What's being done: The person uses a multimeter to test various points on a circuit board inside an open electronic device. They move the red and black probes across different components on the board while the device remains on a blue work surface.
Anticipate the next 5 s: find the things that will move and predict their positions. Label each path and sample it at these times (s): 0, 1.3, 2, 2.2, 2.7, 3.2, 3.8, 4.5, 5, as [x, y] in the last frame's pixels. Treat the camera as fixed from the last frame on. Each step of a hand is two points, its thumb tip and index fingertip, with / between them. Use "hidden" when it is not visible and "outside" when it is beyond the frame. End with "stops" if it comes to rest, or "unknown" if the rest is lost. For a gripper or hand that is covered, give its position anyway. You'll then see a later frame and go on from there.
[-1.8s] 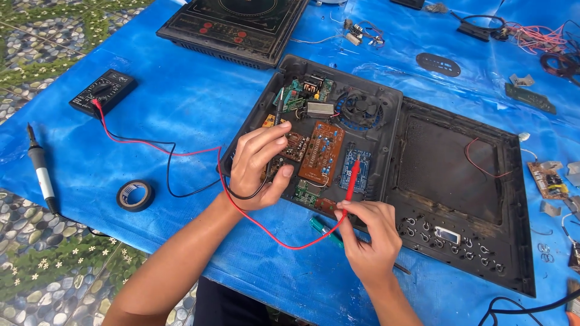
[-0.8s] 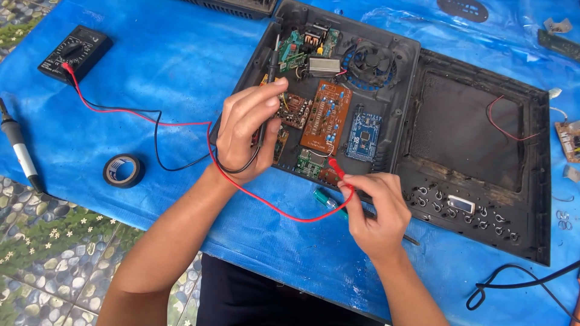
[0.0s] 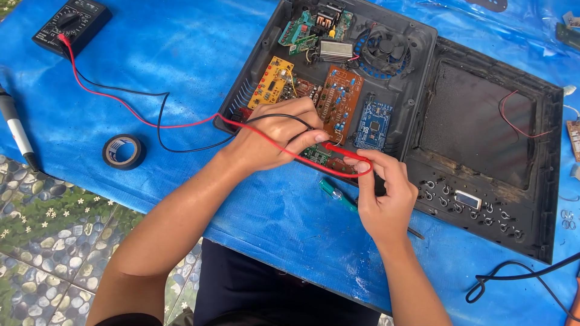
red multimeter probe: [343, 151] [340, 152] [342, 154] [342, 153] [339, 156] [342, 158] [347, 167] [406, 149] [425, 144]
black multimeter probe: [313, 129] [315, 136] [319, 138] [320, 137] [318, 138] [317, 136] [315, 136] [305, 105] [303, 84]
left hand: [329, 132]/[320, 134] [329, 128]/[321, 129] [329, 130]/[321, 130] [330, 130]/[323, 130] [330, 130]/[325, 128] [324, 130]/[321, 128] [322, 130]/[318, 127] [310, 119]/[316, 103] [303, 108]/[313, 93]
right hand: [365, 162]/[358, 153] [361, 164]/[354, 152] [359, 164]/[354, 151] [359, 164]/[355, 151] [358, 165]/[352, 154] [359, 168]/[355, 157] [361, 175]/[359, 161] [366, 186]/[377, 160] [370, 184]/[381, 158]

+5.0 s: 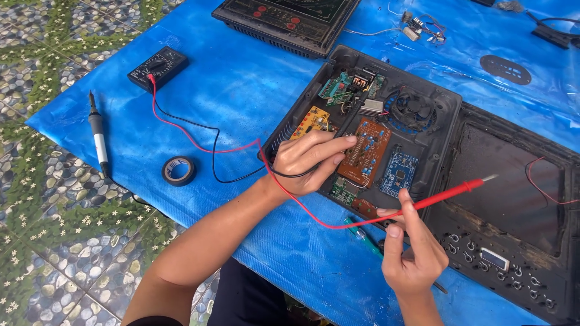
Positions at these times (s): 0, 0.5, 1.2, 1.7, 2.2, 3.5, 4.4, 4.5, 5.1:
red multimeter probe: [448, 194] [438, 189] [439, 193] [426, 191] [435, 190] [434, 187] [428, 186] stops
black multimeter probe: [343, 132] [350, 114] [352, 116] [351, 116] [349, 115] [344, 120] [347, 116] stops

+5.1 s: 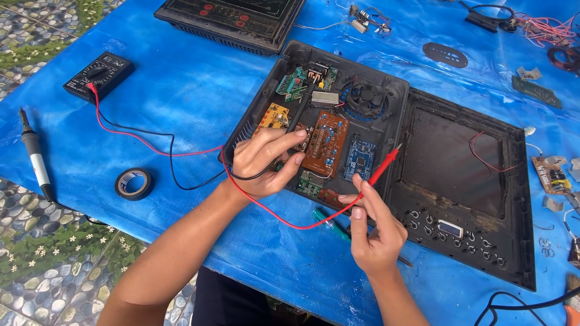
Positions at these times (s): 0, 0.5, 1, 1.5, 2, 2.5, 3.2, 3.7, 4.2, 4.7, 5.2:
red multimeter probe: [381, 170] [386, 169] [388, 168] [388, 165] [388, 168] [378, 168] [371, 186] [376, 174] [370, 180] [366, 184] [387, 177]
black multimeter probe: [300, 110] [299, 108] [299, 109] [300, 108] [300, 107] [298, 112] [312, 123] [314, 120] [315, 123] [316, 121] [321, 127]
left hand: [301, 150]/[302, 136] [300, 149]/[300, 134] [300, 149]/[302, 135] [300, 150]/[301, 135] [300, 150]/[301, 134] [299, 149]/[302, 135] [299, 158]/[312, 146] [299, 155]/[313, 142] [299, 162]/[312, 145] [284, 163]/[309, 140] [295, 159]/[307, 136]
right hand: [357, 209]/[365, 184] [358, 209]/[365, 184] [358, 208]/[367, 183] [358, 208]/[363, 184] [357, 208]/[364, 184] [355, 206]/[358, 188] [361, 206]/[368, 201] [366, 205]/[362, 188] [363, 208]/[359, 191] [362, 209]/[356, 196] [369, 207]/[370, 191]

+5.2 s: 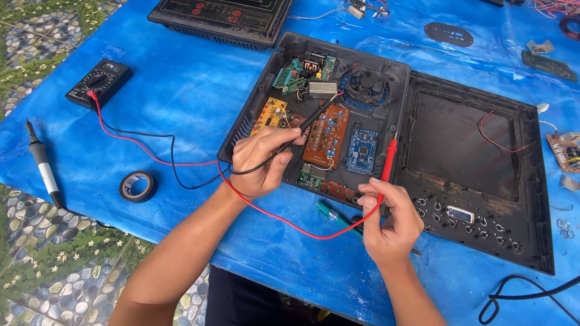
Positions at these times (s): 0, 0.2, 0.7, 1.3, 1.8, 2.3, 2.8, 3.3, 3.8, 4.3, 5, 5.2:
red multimeter probe: [388, 165] [380, 169] [353, 185] [338, 185] [333, 185] stops
black multimeter probe: [314, 117] [313, 139] [309, 161] [308, 160] [310, 163] [312, 167] stops
left hand: [290, 152]/[301, 128] [292, 150]/[305, 139] [304, 155]/[305, 155] [310, 151]/[309, 158] [315, 155]/[311, 164] [318, 158]/[313, 166] stops
right hand: [372, 196]/[371, 180] [366, 196]/[369, 183] [349, 198]/[347, 190] [352, 190]/[349, 185] [346, 189]/[341, 181] stops

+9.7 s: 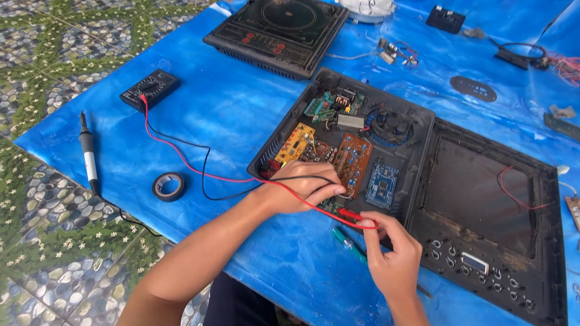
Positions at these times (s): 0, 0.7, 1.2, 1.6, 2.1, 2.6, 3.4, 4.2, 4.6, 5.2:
red multimeter probe: [353, 216] [353, 215] [356, 214] [356, 216] [355, 216] [355, 216] [356, 216] [352, 217] [355, 215] [363, 205]
right hand: [367, 222]/[361, 215] [366, 222]/[362, 213] [365, 225]/[363, 209] [364, 224]/[361, 208] [367, 225]/[363, 211] [367, 222]/[362, 213] [367, 225]/[360, 212] [362, 219]/[360, 215] [361, 218]/[360, 206] [369, 208]/[366, 203]

